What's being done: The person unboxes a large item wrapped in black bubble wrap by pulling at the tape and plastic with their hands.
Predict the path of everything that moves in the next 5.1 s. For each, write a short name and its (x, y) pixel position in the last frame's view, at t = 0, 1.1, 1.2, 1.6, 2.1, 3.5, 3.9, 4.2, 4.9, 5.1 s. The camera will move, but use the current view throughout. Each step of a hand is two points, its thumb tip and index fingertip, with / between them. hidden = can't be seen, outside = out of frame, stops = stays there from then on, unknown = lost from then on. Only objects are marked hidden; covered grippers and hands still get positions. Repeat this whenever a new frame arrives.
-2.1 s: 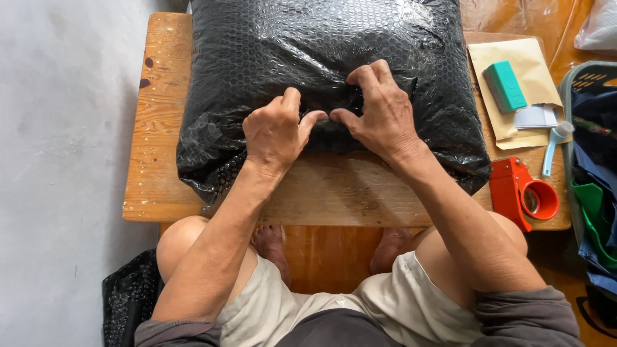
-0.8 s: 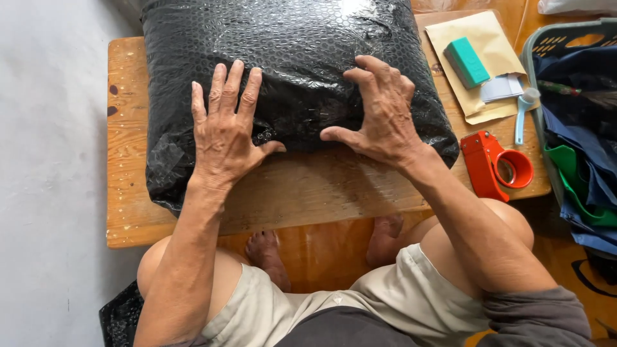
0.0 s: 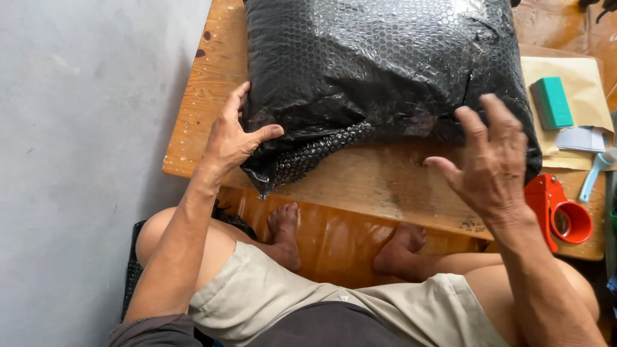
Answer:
left hand: (282, 134)/(248, 85) (272, 170)/(260, 152) (274, 166)/(262, 152) (282, 158)/(266, 152) (281, 157)/(264, 149) (278, 158)/(265, 151) (273, 174)/(268, 175) (268, 173)/(267, 173) (275, 187)/(267, 167) (265, 165)/(259, 157)
right hand: (431, 157)/(462, 109) (301, 181)/(303, 188) (300, 183)/(302, 190) (293, 189)/(298, 195) (293, 183)/(300, 192) (289, 190)/(296, 195) (290, 175)/(278, 166) (272, 188)/(273, 167) (292, 183)/(284, 169) (287, 188)/(285, 172)

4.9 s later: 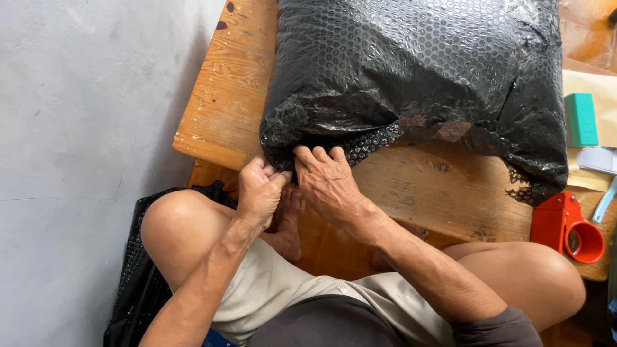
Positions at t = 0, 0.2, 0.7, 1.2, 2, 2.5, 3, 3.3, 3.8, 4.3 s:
left hand: (290, 176)/(283, 155) (283, 153)/(277, 144) (280, 148)/(272, 149) (287, 150)/(284, 140) (284, 154)/(283, 151) (283, 155)/(292, 154) (287, 151)/(284, 143) (287, 143)/(294, 131) (293, 145)/(291, 146) (298, 149)/(280, 149)
right hand: (309, 174)/(301, 159) (304, 179)/(303, 162) (335, 142)/(335, 151) (338, 131)/(353, 129) (375, 130)/(378, 133) (367, 134)/(381, 136) (361, 122)/(379, 122) (359, 121)/(380, 122) (361, 126)/(387, 123) (361, 128)/(392, 104)

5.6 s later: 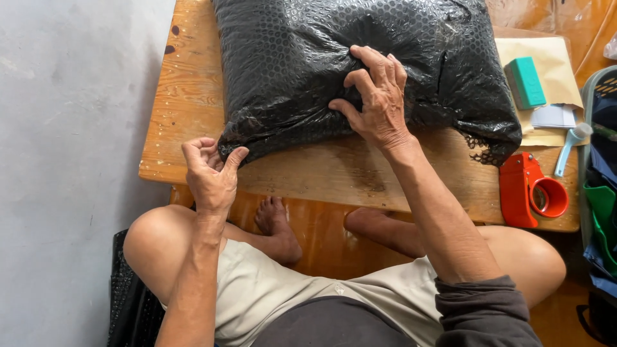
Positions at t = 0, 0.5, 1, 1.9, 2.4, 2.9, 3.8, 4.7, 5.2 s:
large black bubble-wrapped package: (359, 58) (353, 63) (350, 58) (357, 56) (357, 59) (354, 54) (365, 74) stops
red tape dispenser: (527, 191) (527, 191) (527, 191) (527, 191) (527, 191) (527, 191) (415, 253) (372, 268) (371, 265)
left hand: (246, 152)/(213, 145) (227, 152)/(219, 155) (228, 158)/(212, 152) (240, 164)/(231, 160) (239, 164)/(237, 163) (239, 155)/(229, 160) (365, 197)/(381, 199) (348, 209)/(336, 194) (357, 213)/(342, 191)
right hand: (331, 102)/(348, 89) (323, 102)/(341, 89) (326, 106)/(342, 88) (327, 105)/(344, 91) (331, 108)/(347, 93) (469, 141)/(504, 134) (412, 270)/(408, 258) (372, 285)/(368, 275) (370, 278)/(371, 272)

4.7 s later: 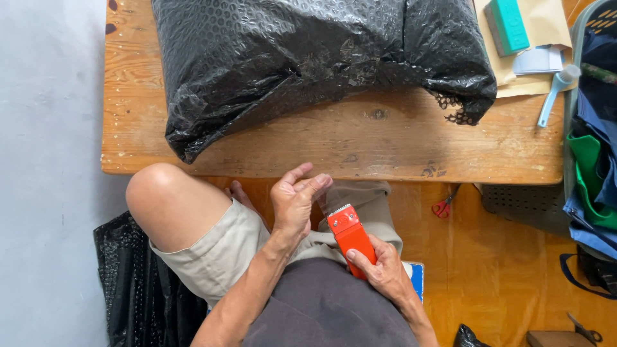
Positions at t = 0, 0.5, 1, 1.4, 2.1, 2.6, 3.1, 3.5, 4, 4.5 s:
large black bubble-wrapped package: (318, 31) (318, 31) (318, 31) (318, 31) (318, 31) (318, 31) (311, 8) (312, 1) stops
red tape dispenser: (351, 239) (349, 237) (383, 222) (528, 177) (517, 164) stops
strip of clear tape: (326, 199) (329, 197) (416, 265) (391, 183) (331, 185) (370, 175) (318, 177) (234, 207) (191, 152) (190, 137)
left hand: (321, 181)/(310, 165) (329, 186)/(313, 162) (419, 284)/(422, 292) (364, 191)/(369, 152) (288, 180)/(308, 155) (223, 175)/(188, 175) (189, 153)/(194, 148) (193, 149)/(191, 150) (197, 142)/(184, 148) (198, 145)/(181, 150)
right hand: (351, 256)/(348, 246) (349, 249)/(351, 243) (390, 241)/(380, 239) (505, 179)/(519, 197) (348, 183)/(343, 174) (388, 188)/(393, 187) (314, 191)/(326, 186) (231, 204)/(253, 196) (201, 167)/(208, 148) (201, 137)/(193, 128)

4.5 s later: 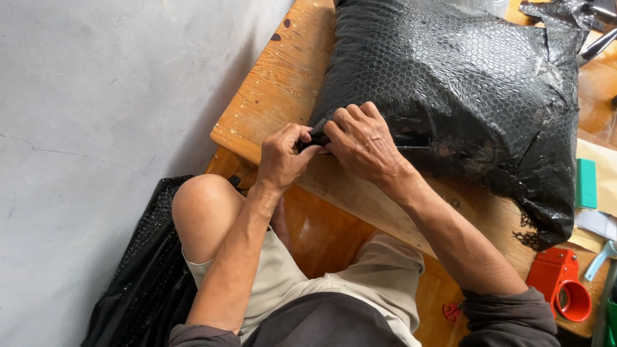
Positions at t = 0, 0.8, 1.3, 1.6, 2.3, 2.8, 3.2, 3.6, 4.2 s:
strip of clear tape: (322, 138) (331, 128) (332, 127) (331, 132) (332, 131) (331, 131) (330, 128) (329, 132) (329, 134)
left hand: (320, 147)/(308, 143) (320, 140)/(332, 121) (317, 140)/(331, 124) (325, 141)/(325, 124) (321, 127)/(316, 128) (322, 126)/(313, 124) (320, 125)/(314, 127) (327, 147)/(327, 137) (317, 142)/(315, 141)
right hand: (328, 142)/(334, 133) (333, 133)/(340, 101) (342, 126)/(344, 109) (338, 134)/(344, 114) (340, 134)/(347, 119) (324, 151)/(347, 119) (347, 156)/(341, 118) (328, 145)/(337, 131) (343, 136)/(341, 120)

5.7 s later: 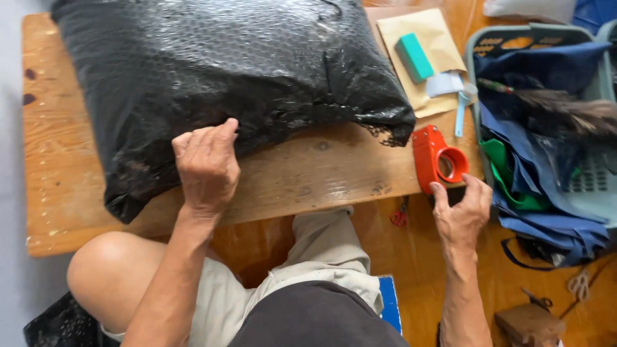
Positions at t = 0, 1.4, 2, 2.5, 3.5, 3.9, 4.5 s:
red tape dispenser: (437, 160) (320, 253) (319, 259) (336, 266) (443, 167) stops
strip of clear tape: hidden hidden (299, 225) (335, 237) (333, 193) (308, 209) (299, 228)
left hand: (235, 130)/(236, 119) (304, 218)/(308, 209) (296, 210)/(295, 197) (334, 253)/(343, 231) (257, 190)/(296, 164) (272, 223)/(289, 179) (270, 239)/(264, 179)
right hand: (430, 184)/(462, 175) (325, 267)/(318, 258) (314, 282)/(317, 273) (322, 272)/(328, 275) (380, 180)/(394, 170) (310, 201)/(310, 194) (304, 244)/(308, 247)

